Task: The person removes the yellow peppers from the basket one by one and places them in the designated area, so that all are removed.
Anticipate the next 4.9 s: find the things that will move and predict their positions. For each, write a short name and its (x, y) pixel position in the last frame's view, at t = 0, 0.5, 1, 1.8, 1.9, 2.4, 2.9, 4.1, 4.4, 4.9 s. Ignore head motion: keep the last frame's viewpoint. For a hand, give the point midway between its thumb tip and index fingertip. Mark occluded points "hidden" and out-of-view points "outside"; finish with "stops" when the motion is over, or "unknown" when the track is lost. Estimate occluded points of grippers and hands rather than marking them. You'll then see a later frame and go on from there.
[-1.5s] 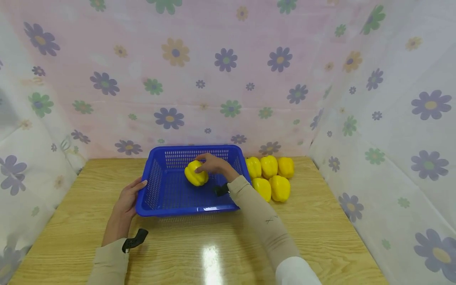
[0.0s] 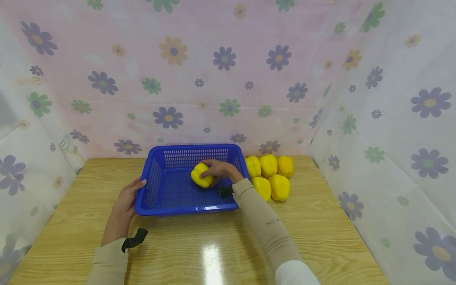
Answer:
yellow bell pepper: (202, 176) (204, 175) (203, 175) (203, 165) (203, 162) (209, 163) (224, 169) (282, 182) (288, 184) (303, 186)
right hand: (202, 172) (202, 170) (202, 170) (202, 159) (203, 156) (211, 155) (229, 162) (289, 176) (297, 178) (312, 179)

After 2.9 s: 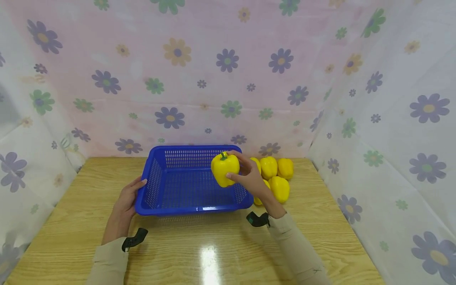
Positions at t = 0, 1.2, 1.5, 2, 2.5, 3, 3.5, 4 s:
yellow bell pepper: (225, 169) (282, 183) (288, 186) (303, 188) (301, 190) (299, 190) (297, 189) (294, 189)
right hand: (230, 163) (289, 178) (297, 180) (311, 181) (308, 183) (306, 182) (302, 180) (300, 181)

